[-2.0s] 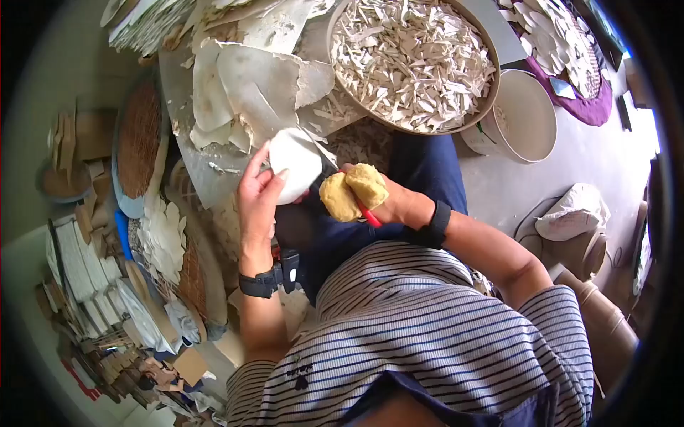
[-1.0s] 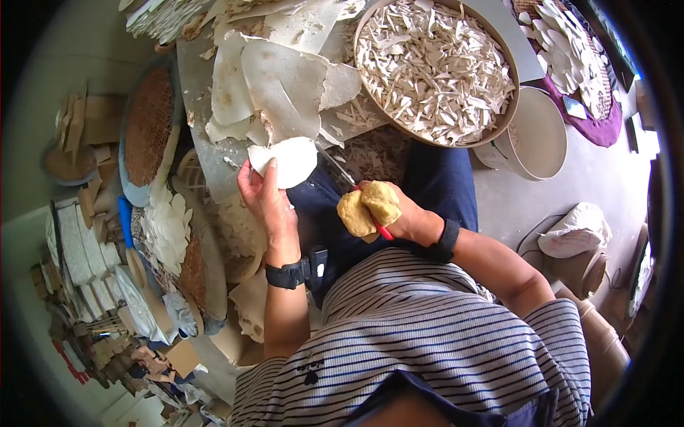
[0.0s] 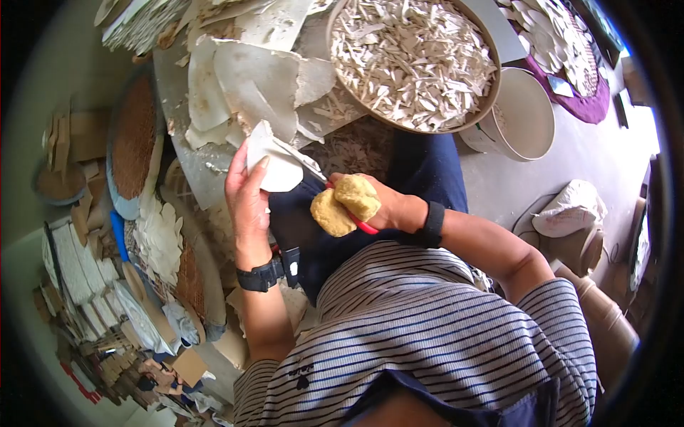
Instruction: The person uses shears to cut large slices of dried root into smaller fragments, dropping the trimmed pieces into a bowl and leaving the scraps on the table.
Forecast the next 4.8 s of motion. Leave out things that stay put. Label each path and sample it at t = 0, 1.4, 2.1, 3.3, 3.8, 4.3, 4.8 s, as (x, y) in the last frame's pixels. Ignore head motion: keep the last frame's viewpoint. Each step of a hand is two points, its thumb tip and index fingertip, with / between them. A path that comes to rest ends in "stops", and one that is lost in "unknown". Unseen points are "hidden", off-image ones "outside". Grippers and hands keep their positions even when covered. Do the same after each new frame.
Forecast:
red shears with yellow padded handles: (333, 190) (324, 195) (325, 198) (338, 206) (335, 169) (324, 187) (333, 186)
rounded white root slice: (274, 160) (236, 160) (121, 267) hidden hidden hidden hidden
large oblong root slice: (258, 83) (258, 83) (258, 83) (258, 83) (190, 124) (207, 161) (227, 134)
left hand: (266, 162)/(255, 138) (241, 171)/(237, 162) (149, 252)/(150, 239) (279, 150)/(231, 127) (205, 157)/(206, 139) (214, 206)/(196, 184) (225, 183)/(225, 166)
right hand: (334, 215)/(328, 195) (327, 229)/(314, 202) (330, 222)/(324, 204) (341, 232)/(334, 212) (337, 201)/(326, 166) (328, 221)/(315, 188) (338, 225)/(326, 185)

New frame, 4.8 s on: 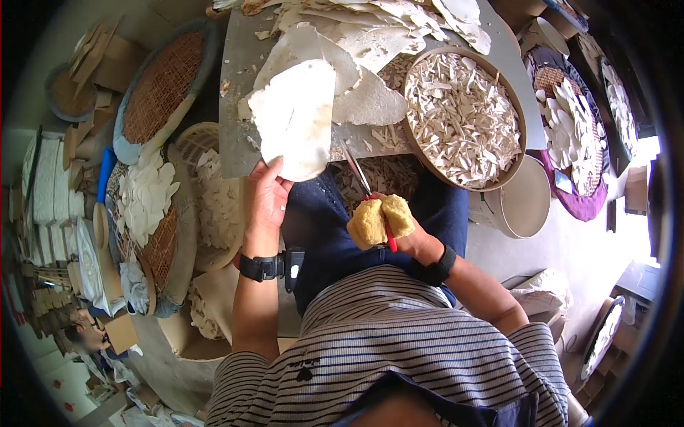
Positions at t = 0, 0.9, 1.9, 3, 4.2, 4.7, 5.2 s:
red shears with yellow padded handles: (372, 201) (364, 181) (358, 130) (354, 182) (361, 131) (349, 140) (364, 175)
large tapered root slice: (296, 48) (296, 48) (298, 55) (217, 145) hidden hidden hidden
rounded triangular root slice: (343, 67) (343, 67) (343, 67) (343, 67) (312, 64) (296, 64) (249, 93)
left hand: (279, 159)/(281, 144) (248, 138)/(242, 125) (296, 105)/(280, 64) (225, 187)/(222, 168) (308, 102)/(295, 66) (295, 97)/(286, 73) (245, 120)/(242, 111)
right hand: (365, 236)/(365, 198) (358, 219)/(355, 184) (353, 167)/(343, 147) (356, 233)/(342, 192) (358, 158)/(350, 138) (346, 170)/(338, 142) (367, 218)/(354, 176)

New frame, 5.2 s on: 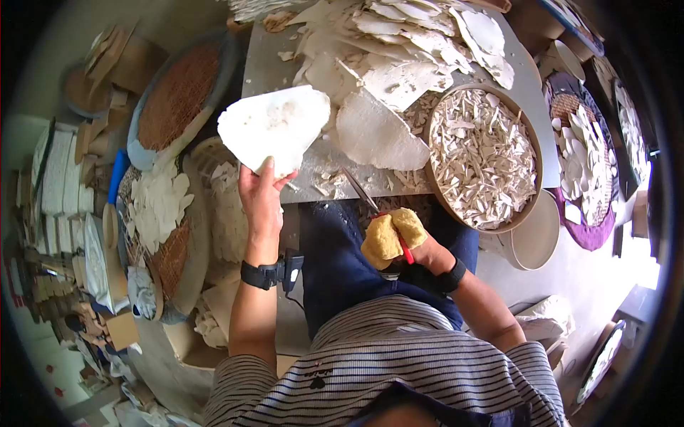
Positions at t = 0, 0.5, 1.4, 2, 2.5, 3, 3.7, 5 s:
red shears with yellow padded handles: (385, 219) (375, 238) (426, 231) (416, 242) (413, 247) (382, 250) (390, 244) (435, 245)
rounded triangular root slice: (274, 128) (215, 320) hidden hidden hidden hidden hidden hidden
rough-edged wide root slice: (376, 133) (376, 133) (378, 131) (375, 129) (251, 223) hidden hidden hidden
angular root slice with brown tip: (284, 135) (284, 135) (284, 135) (284, 135) (284, 135) (284, 135) (282, 139) (396, 168)
left hand: (269, 158)/(267, 146) (216, 327)/(217, 322) (362, 154)/(344, 142) (353, 133)/(350, 128) (233, 244)/(230, 235) (201, 256)/(201, 245) (277, 140)/(277, 133) (400, 173)/(395, 147)
right hand: (385, 261)/(375, 218) (388, 275)/(380, 255) (413, 266)/(408, 252) (412, 285)/(411, 236) (413, 290)/(405, 242) (382, 285)/(374, 251) (388, 273)/(384, 246) (427, 269)/(428, 243)

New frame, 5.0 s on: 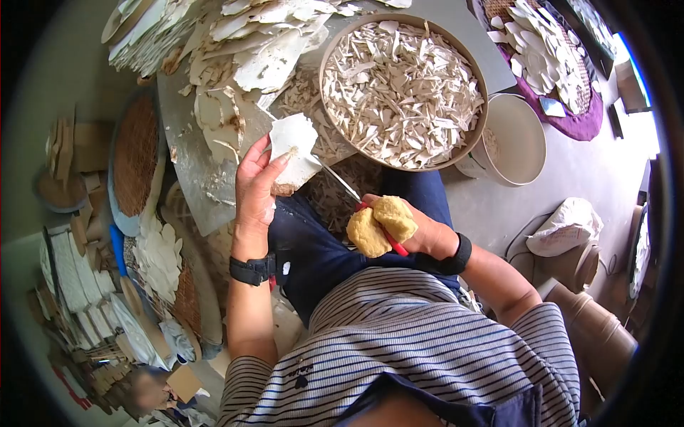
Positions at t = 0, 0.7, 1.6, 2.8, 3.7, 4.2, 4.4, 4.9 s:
red shears with yellow padded handles: (367, 209) (378, 193) (395, 192) (376, 190) (367, 193) (334, 200) (321, 206) (315, 214)
angular root slice with brown tip: (293, 149) (306, 136) (341, 134) (313, 153) (314, 163) (282, 192) (270, 192) (259, 195)
left hand: (285, 157)/(279, 132) (294, 157)/(301, 144) (328, 149)/(328, 129) (306, 157)/(280, 139) (312, 168)/(295, 146) (279, 197)/(262, 175) (263, 200)/(251, 183) (250, 201)/(244, 181)
right hand: (368, 237)/(358, 210) (373, 243)/(367, 201) (386, 227)/(382, 193) (366, 227)/(365, 203) (358, 233)/(354, 214) (335, 231)/(322, 209) (323, 237)/(309, 215) (315, 242)/(306, 228)

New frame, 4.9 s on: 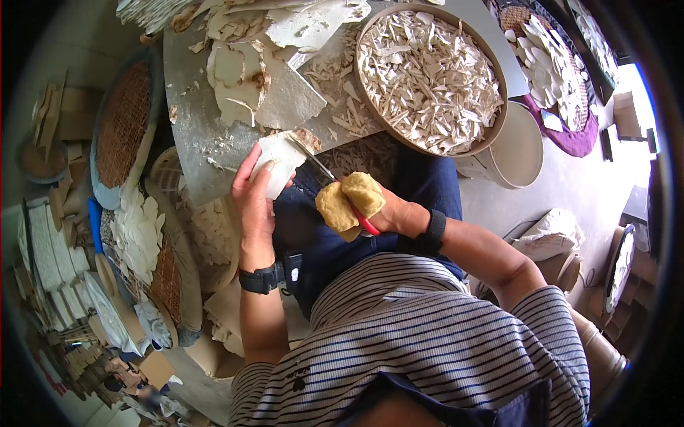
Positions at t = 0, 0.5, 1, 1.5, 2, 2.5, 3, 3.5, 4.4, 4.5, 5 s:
red shears with yellow padded handles: (340, 187) (347, 188) (351, 186) (356, 185) (378, 188) (405, 194) (511, 182) (554, 150) (420, 192) (409, 195) (392, 196)
angular root slice with brown tip: (279, 160) (290, 166) (296, 163) (295, 155) (323, 159) (383, 157) hidden hidden hidden hidden hidden
small notched root piece: (236, 106) (236, 106) (236, 106) (236, 106) (236, 106) (236, 106) (236, 106) (236, 106) (236, 106) (236, 106) (264, 113)
left hand: (270, 166)/(262, 144) (281, 166)/(282, 145) (289, 164)/(280, 139) (286, 151)/(266, 134) (319, 159)/(306, 125) (384, 157)/(356, 112) (478, 203)/(471, 176) (445, 145)/(449, 127) (262, 113)/(254, 97) (254, 113)/(240, 92) (266, 129)/(256, 101)
right hand: (338, 218)/(329, 201) (343, 218)/(333, 197) (349, 215)/(341, 196) (353, 217)/(347, 196) (373, 216)/(370, 203) (395, 217)/(393, 199) (525, 193)/(511, 175) (548, 148)/(540, 153) (440, 241)/(416, 194) (431, 247)/(404, 197) (401, 249)/(385, 194)

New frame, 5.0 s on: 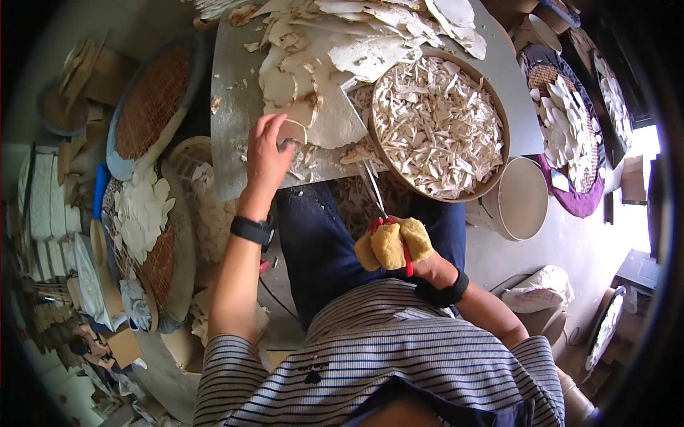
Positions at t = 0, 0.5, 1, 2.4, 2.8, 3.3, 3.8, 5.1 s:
red shears with yellow padded handles: (386, 223) (390, 224) (390, 222) (370, 239) (377, 233) (374, 235) (381, 232) (352, 194)
small notched root piece: (290, 128) (289, 134) (277, 138) hidden hidden hidden hidden hidden
small oval root piece: (279, 88) (279, 88) (279, 88) (279, 88) (271, 83) (276, 99) (263, 125) (293, 97)
left hand: (288, 143)/(285, 116) (289, 139)/(280, 123) (272, 145)/(278, 129) (220, 160)/(214, 142) (270, 121)/(262, 87) (278, 131)/(260, 102) (268, 132)/(258, 121) (248, 141)/(249, 136)
right hand: (386, 272)/(380, 221) (387, 262)/(386, 222) (386, 265)/(383, 223) (372, 261)/(365, 246) (375, 251)/(371, 240) (373, 256)/(369, 243) (378, 260)/(374, 238) (344, 217)/(339, 195)

